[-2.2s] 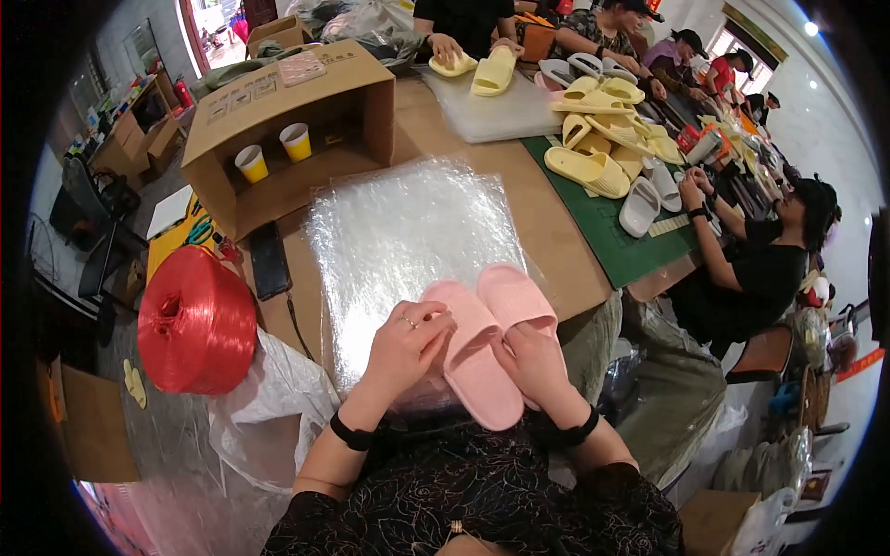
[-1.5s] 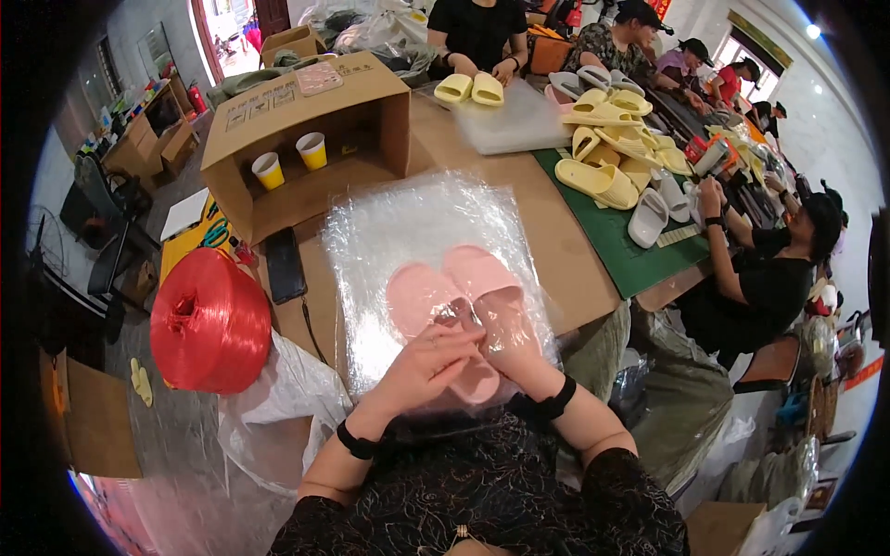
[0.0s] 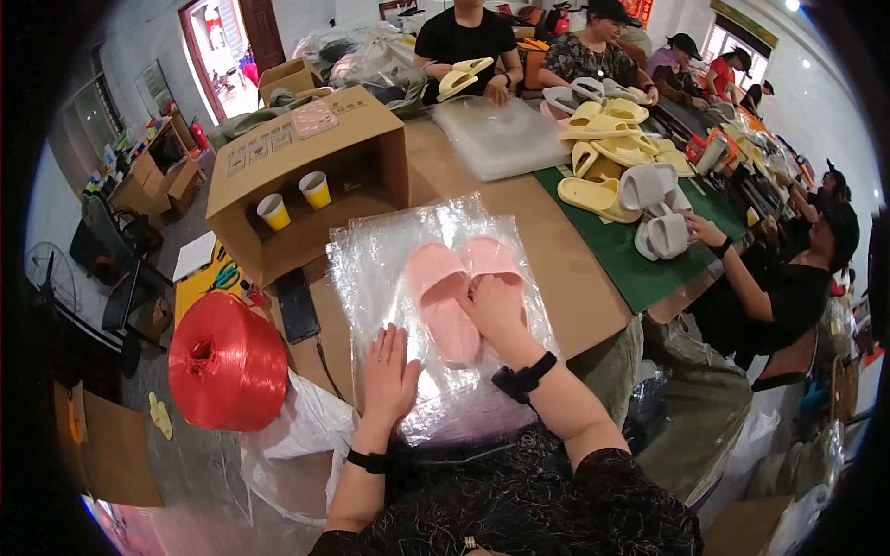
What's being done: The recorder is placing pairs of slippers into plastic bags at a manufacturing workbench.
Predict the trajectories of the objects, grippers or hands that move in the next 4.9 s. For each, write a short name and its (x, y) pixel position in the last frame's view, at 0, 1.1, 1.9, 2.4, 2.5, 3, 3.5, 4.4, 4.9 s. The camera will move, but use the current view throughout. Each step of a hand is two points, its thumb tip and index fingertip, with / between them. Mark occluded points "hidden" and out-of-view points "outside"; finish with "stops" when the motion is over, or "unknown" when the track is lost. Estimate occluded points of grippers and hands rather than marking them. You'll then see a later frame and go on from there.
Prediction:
pair of pink slippers: (464, 292) (667, 406) hidden hidden hidden (657, 391) stops
pair of light grey slippers: (656, 211) (656, 211) (656, 211) (654, 211) (637, 213) (578, 250) (573, 252) (466, 319) (515, 293)
clear plastic bag: (452, 306) (662, 414) hidden hidden hidden (656, 397) stops
right hand: (456, 291)/(477, 293) (693, 401)/(698, 404) (669, 301)/(679, 296) (644, 227)/(662, 226) (619, 229)/(634, 224) (557, 266)/(567, 246) (570, 255)/(566, 240) (458, 321)/(470, 311) (524, 295)/(537, 303)

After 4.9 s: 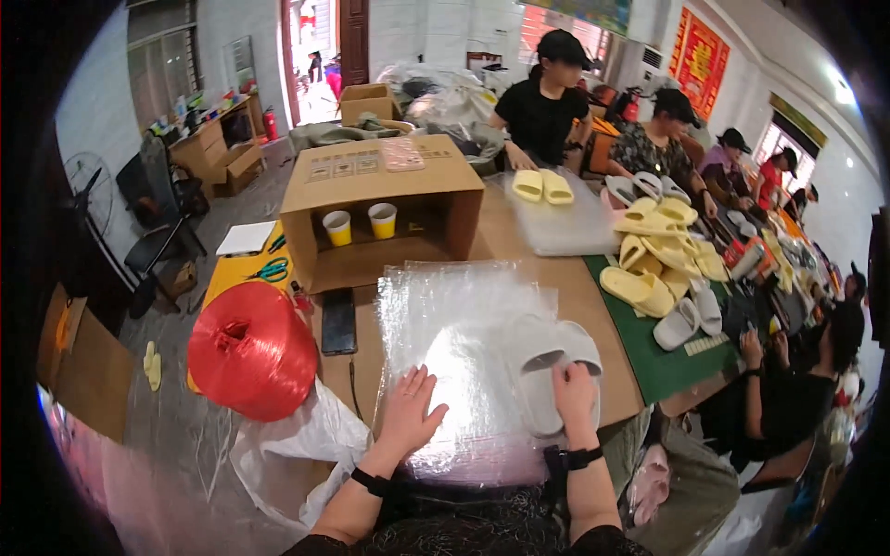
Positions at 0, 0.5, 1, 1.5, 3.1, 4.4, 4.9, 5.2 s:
pair of light grey slippers: (553, 364) (609, 402) (616, 410) (601, 411) (501, 360) (494, 362) (495, 364) (500, 364)
left hand: (444, 407)/(431, 377) (440, 423)/(438, 383) (476, 444)/(479, 413) (474, 430)/(474, 404) (500, 445)/(511, 440) (431, 408)/(430, 374) stops
right hand: (556, 368)/(565, 378) (621, 414)/(625, 429) (620, 422)/(626, 440) (606, 429)/(610, 429) (497, 376)/(509, 376) (493, 394)/(513, 403) (499, 396)/(514, 405) (506, 384)/(517, 389)

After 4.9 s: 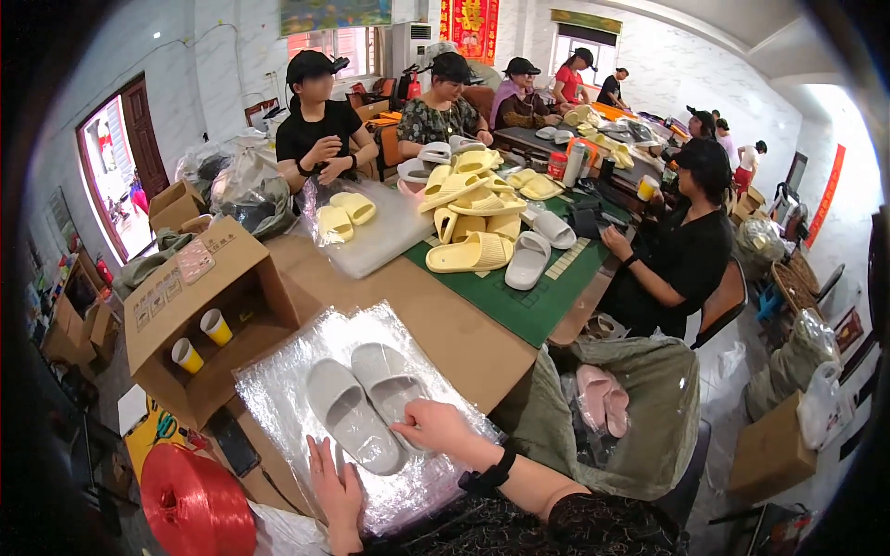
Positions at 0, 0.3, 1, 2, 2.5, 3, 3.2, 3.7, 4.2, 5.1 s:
pair of light grey slippers: (369, 403) (368, 404) (368, 403) (361, 401) (362, 393) (360, 397) (359, 399) (407, 400) (641, 406) (594, 409)
clear plastic bag: (366, 414) (366, 415) (365, 411) (361, 409) (364, 407) (360, 406) (359, 410) (408, 408) (639, 411) (593, 411)
right hand: (395, 426)/(415, 424) (388, 416)/(403, 412) (367, 408)/(390, 398) (356, 403)/(369, 398) (357, 389)/(370, 388) (352, 395)/(366, 394) (352, 396)/(366, 401) (410, 391)/(424, 397) (638, 394)/(646, 396) (580, 443)/(590, 441)

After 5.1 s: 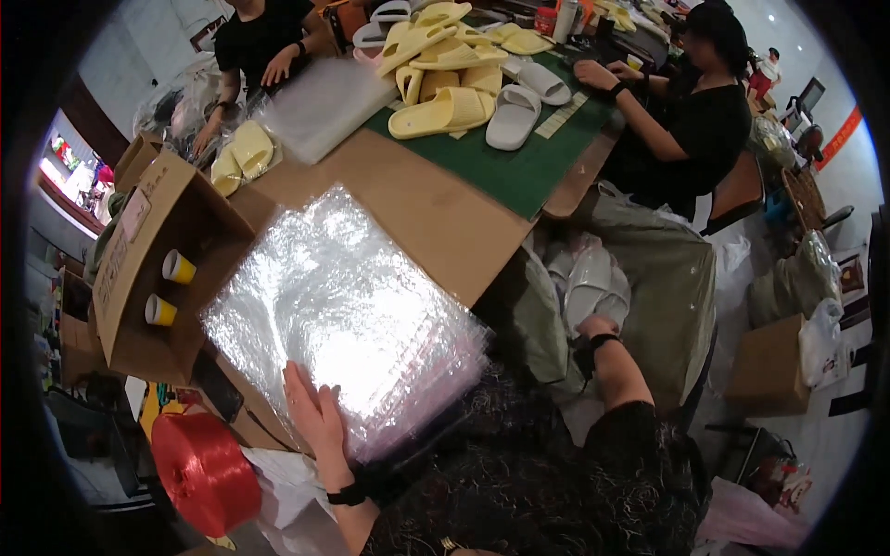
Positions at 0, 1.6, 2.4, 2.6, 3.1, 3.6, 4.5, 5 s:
grey ribbed slipper: (513, 117) (513, 117) (513, 117) (521, 116) (545, 106) (536, 102) (388, 297) (355, 290)
grey ribbed slipper: (538, 81) (538, 81) (538, 81) (538, 81) (511, 51) outside (228, 350) (311, 343)
left hand: (323, 387)/(291, 363) (337, 401)/(302, 369) (546, 359)/(524, 300) (477, 355)/(442, 306) (424, 366)/(383, 332) (427, 359)/(378, 320) (244, 446)/(213, 443) (365, 437)/(306, 415)
right hand: (581, 327)/(592, 324) (544, 360)/(540, 351) (547, 314)/(542, 307) (498, 144)/(518, 127) (522, 137)/(544, 117) (592, 233)/(589, 167) (475, 356)/(434, 329) (444, 320)/(435, 295)

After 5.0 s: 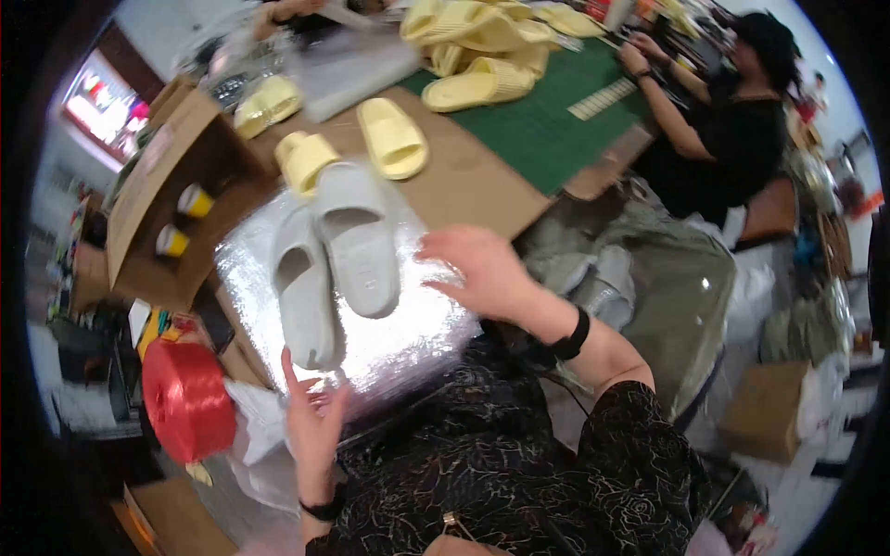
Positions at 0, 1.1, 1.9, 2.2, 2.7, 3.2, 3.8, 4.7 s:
green woven sack: (633, 306) (628, 299) (622, 291) (625, 295) (617, 298) (627, 286) (626, 278) (625, 286)
left hand: (340, 387)/(288, 355) (533, 294)/(536, 285) (485, 266)/(481, 249) (483, 261)/(476, 230) (554, 258)/(563, 238) (564, 238)/(552, 233) (539, 206)/(530, 199) (492, 395)/(487, 361)
right hand: (437, 282)/(433, 255) (660, 242)/(650, 239) (659, 185)/(662, 186) (607, 235)/(603, 251) (601, 258)/(610, 253) (590, 191)/(582, 196) (604, 177)/(602, 184) (517, 362)/(528, 358)

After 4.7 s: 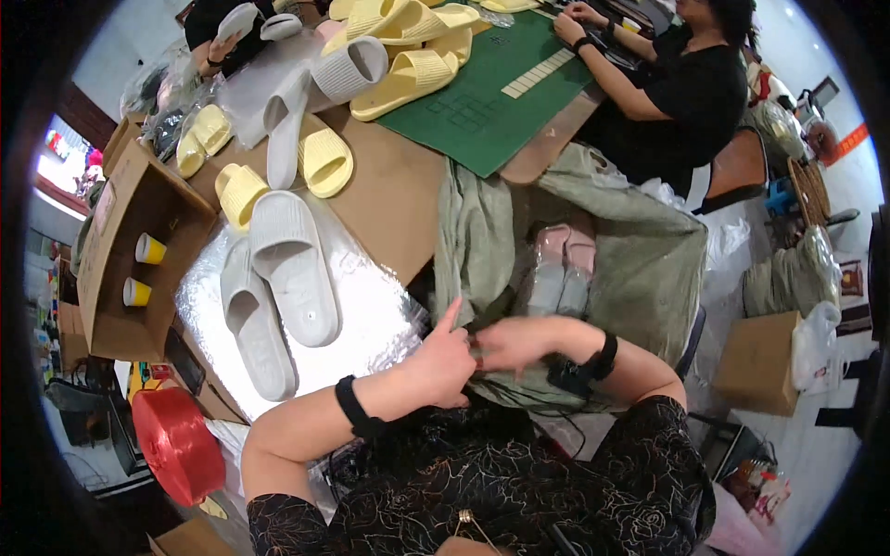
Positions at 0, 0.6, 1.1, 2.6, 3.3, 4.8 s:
grey ribbed slipper: (293, 267) (293, 267) (316, 242) (435, 219) (434, 201) (447, 205)
grey ribbed slipper: (254, 320) (254, 320) (278, 295) (400, 284) (405, 281) (390, 287)
clear plastic bag: (303, 313) (303, 313) (303, 313) (277, 323) (218, 273) (270, 292)
green woven sack: (570, 278) (379, 456) stops
left hand: (456, 400)/(447, 366) (300, 402)/(271, 367) (288, 372)/(259, 345) (307, 403)/(310, 377) (309, 338)/(292, 307) (325, 326)/(308, 307)
right hand: (474, 366)/(489, 357) (392, 358)/(381, 324) (287, 269)/(305, 251) (440, 268)/(436, 246) (447, 267)/(444, 248) (443, 277)/(446, 265)

